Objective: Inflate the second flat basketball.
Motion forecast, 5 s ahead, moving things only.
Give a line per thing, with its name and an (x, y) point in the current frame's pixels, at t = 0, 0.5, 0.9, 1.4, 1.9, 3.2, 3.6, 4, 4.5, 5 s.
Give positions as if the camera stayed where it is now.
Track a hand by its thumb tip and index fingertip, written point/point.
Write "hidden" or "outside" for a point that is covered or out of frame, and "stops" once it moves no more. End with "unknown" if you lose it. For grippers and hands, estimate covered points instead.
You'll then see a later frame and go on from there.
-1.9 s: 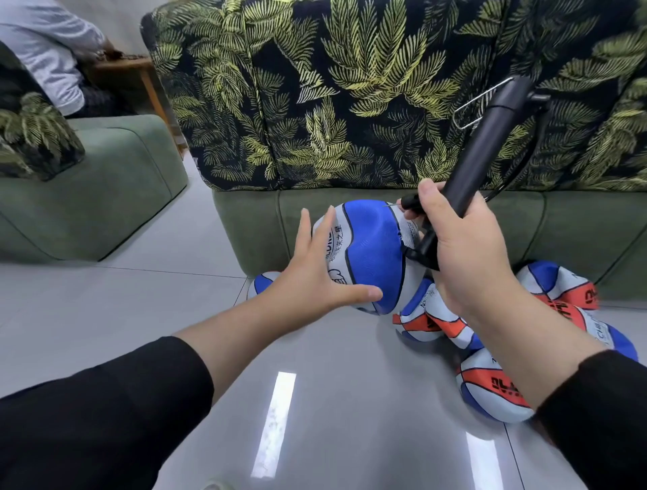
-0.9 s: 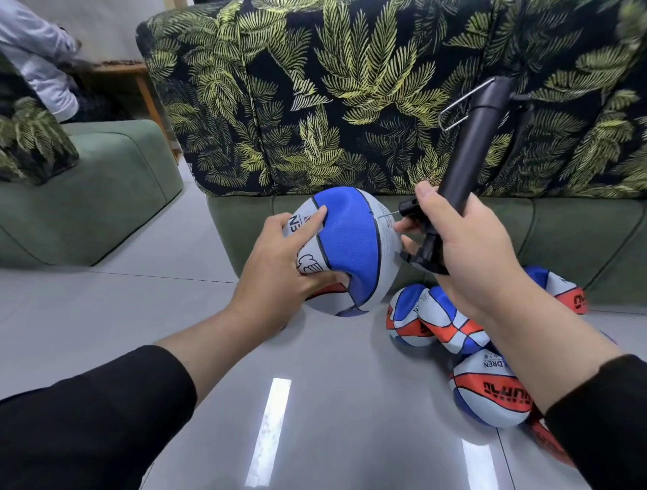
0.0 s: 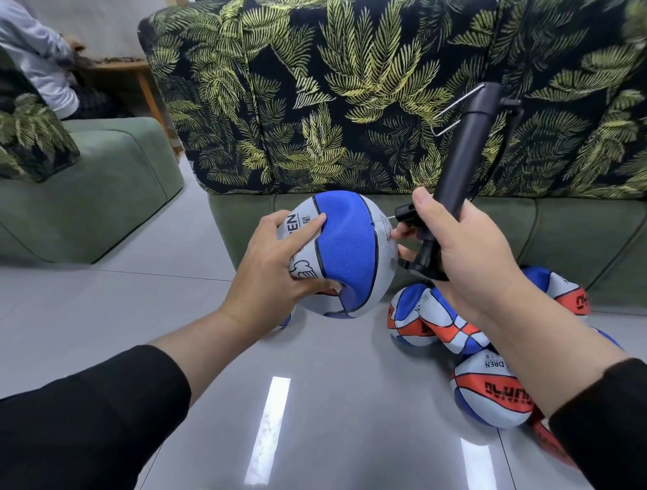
red, white and blue basketball: (339, 254) (339, 252) (335, 246) (340, 240) (346, 251) (335, 338) (339, 340) (339, 355) stops
black hand air pump: (457, 181) (457, 180) (439, 176) (417, 189) (416, 204) (384, 312) (380, 322) (360, 349) (354, 382) (349, 393)
left hand: (337, 283)/(316, 214) (336, 281)/(317, 213) (332, 264)/(321, 211) (333, 244)/(327, 205) (340, 255)/(342, 209) (333, 330)/(337, 318) (336, 322)/(341, 323) (324, 324)/(355, 340) (362, 359)/(355, 358) (351, 365)/(345, 364)
right hand: (417, 189)/(408, 203) (413, 190)/(406, 205) (395, 201)/(398, 214) (377, 221)/(378, 231) (385, 218)/(385, 232) (376, 317)/(377, 325) (381, 320)/(376, 337) (376, 346)/(363, 366) (388, 399)/(367, 414) (398, 412)/(365, 434)

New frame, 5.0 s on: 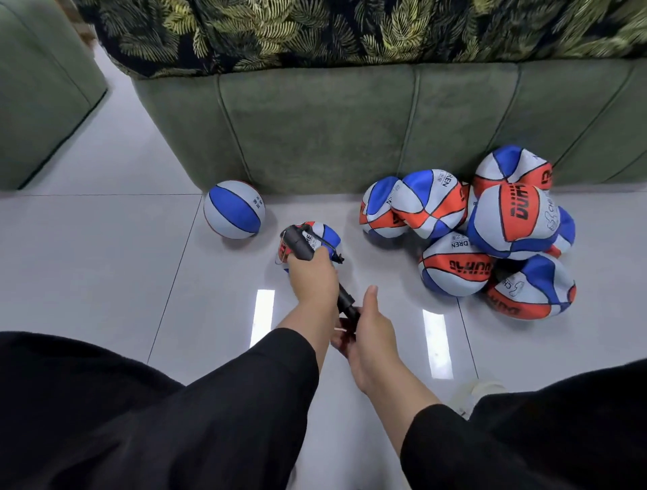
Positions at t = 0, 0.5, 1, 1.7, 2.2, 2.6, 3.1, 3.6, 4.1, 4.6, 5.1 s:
left hand: (323, 252)/(318, 253) (316, 256)/(317, 256) (309, 253)/(308, 248) (298, 251)/(301, 253) (305, 251)/(307, 251) (317, 268)/(321, 266) (306, 253)/(307, 251) (309, 245)/(311, 244) (322, 261)/(326, 260) (325, 259)/(322, 253) (306, 245)/(304, 242)
right hand: (370, 287)/(341, 310) (362, 290)/(356, 321) (374, 294)/(362, 327) (365, 296)/(360, 329) (371, 295)/(355, 324) (369, 286)/(351, 314) (370, 298)/(347, 320) (375, 299)/(350, 318) (372, 288)/(346, 317) (378, 289)/(350, 311) (375, 300)/(348, 317)

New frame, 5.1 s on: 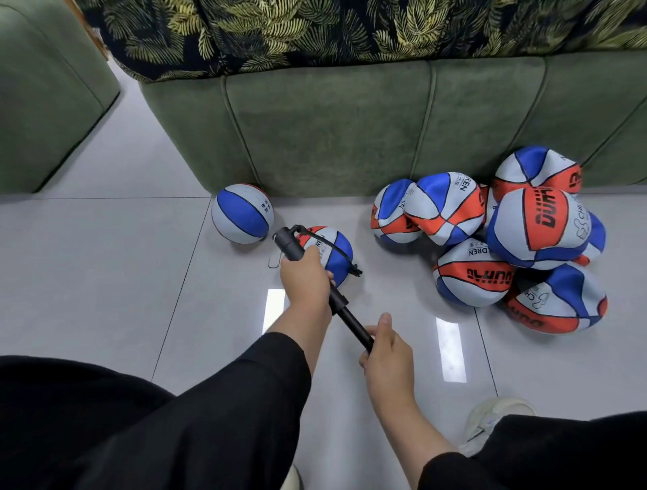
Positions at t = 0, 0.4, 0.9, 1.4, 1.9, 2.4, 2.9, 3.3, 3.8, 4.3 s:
black hand air pump: (323, 288) (339, 290) (335, 288) (324, 295) (337, 292) (333, 299) (320, 292) (333, 291) (329, 297) (337, 304)
left hand: (314, 255)/(313, 251) (339, 269)/(338, 263) (334, 269)/(332, 264) (312, 260)/(313, 259) (334, 268)/(334, 265) (331, 277)/(332, 274) (306, 256)/(307, 255) (333, 270)/(336, 269) (326, 270)/(327, 269) (325, 265)/(324, 262)
right hand: (387, 316)/(358, 333) (390, 299)/(364, 331) (392, 301)/(362, 325) (386, 322)/(356, 339) (387, 306)/(359, 333) (387, 305)/(358, 337) (383, 315)/(353, 333) (385, 299)/(359, 337) (386, 312)/(354, 334) (391, 329)/(357, 342)

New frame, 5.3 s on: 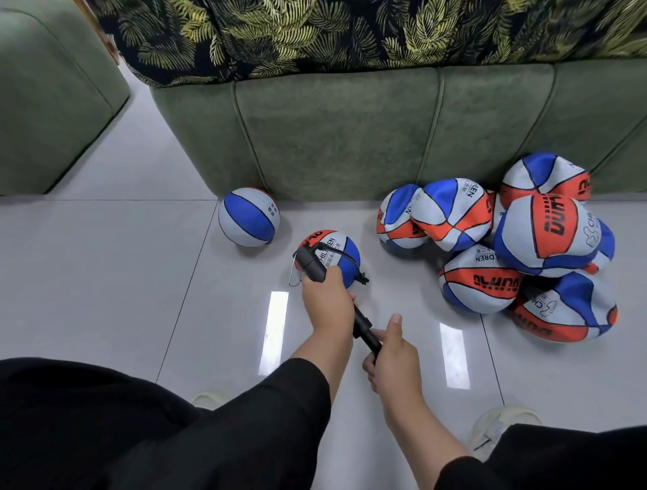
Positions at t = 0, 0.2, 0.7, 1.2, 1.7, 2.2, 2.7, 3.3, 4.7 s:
black hand air pump: (341, 301) (343, 296) (340, 301) (340, 301) (351, 301) (350, 299) (344, 300) (350, 296) (352, 294)
left hand: (334, 276)/(333, 272) (342, 276)/(342, 271) (332, 275)/(332, 270) (325, 265)/(324, 260) (349, 281)/(349, 278) (346, 275)/(347, 274) (331, 263)/(332, 260) (340, 264)/(341, 264) (343, 262)/(345, 261)
right hand: (396, 316)/(362, 333) (396, 303)/(369, 336) (400, 318)/(367, 334) (401, 324)/(368, 341) (402, 313)/(366, 332) (408, 316)/(372, 332) (408, 324)/(378, 341) (409, 317)/(379, 333) (408, 314)/(376, 331)

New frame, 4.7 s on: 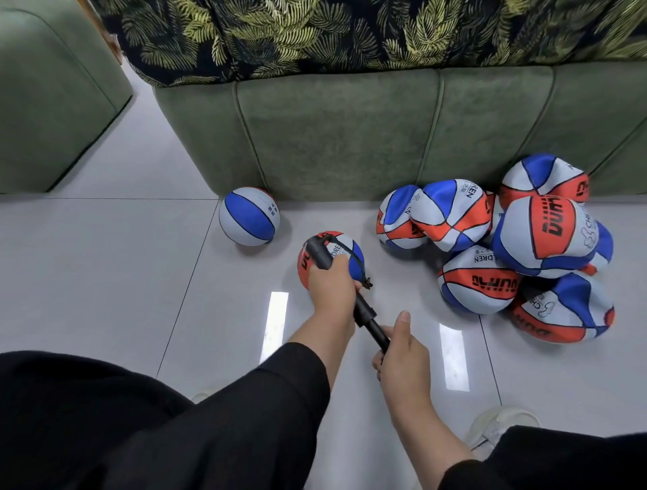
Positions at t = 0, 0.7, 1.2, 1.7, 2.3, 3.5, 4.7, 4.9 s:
black hand air pump: (350, 293) (349, 291) (347, 293) (334, 292) stops
left hand: (342, 261)/(343, 260) (346, 268)/(347, 265) (346, 275)/(349, 273) (318, 250)/(320, 254) (333, 266)/(336, 266) (328, 257)/(328, 256) (317, 246)/(318, 250) (321, 250)/(322, 253)
right hand: (405, 313)/(374, 329) (400, 308)/(369, 338) (399, 305)/(372, 336) (400, 320)/(373, 337) (388, 296)/(362, 330) (397, 311)/(368, 327) (403, 323)/(373, 337) (402, 318)/(371, 332)

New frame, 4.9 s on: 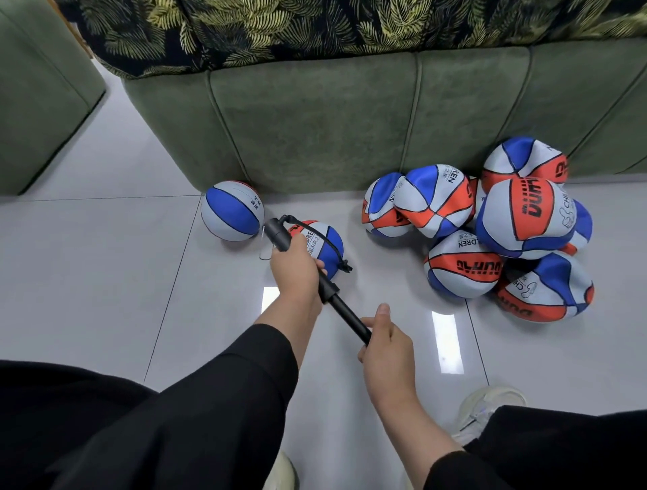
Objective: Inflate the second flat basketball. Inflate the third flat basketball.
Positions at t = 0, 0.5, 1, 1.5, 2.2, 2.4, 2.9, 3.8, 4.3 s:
red, white and blue basketball: (312, 252) (312, 252) (312, 252) (312, 252) (312, 252) (312, 252) (351, 233) (300, 212) (294, 214)
black hand air pump: (318, 280) (330, 288) (317, 279) (332, 288) (349, 277) (381, 265) (394, 278) (351, 254) (347, 254)
left hand: (303, 241)/(304, 244) (328, 266)/(329, 262) (299, 237)/(301, 240) (328, 268)/(326, 262) (352, 234)/(355, 254) (337, 251)/(346, 246) (366, 273)/(368, 236) (323, 252)/(321, 226) (315, 252)/(310, 225)
right hand: (385, 305)/(357, 321) (382, 295)/(357, 334) (386, 302)/(359, 317) (382, 295)/(353, 324) (341, 294)/(343, 286) (368, 281)/(368, 280) (377, 288)/(378, 286) (333, 260)/(339, 264) (323, 263)/(328, 264)

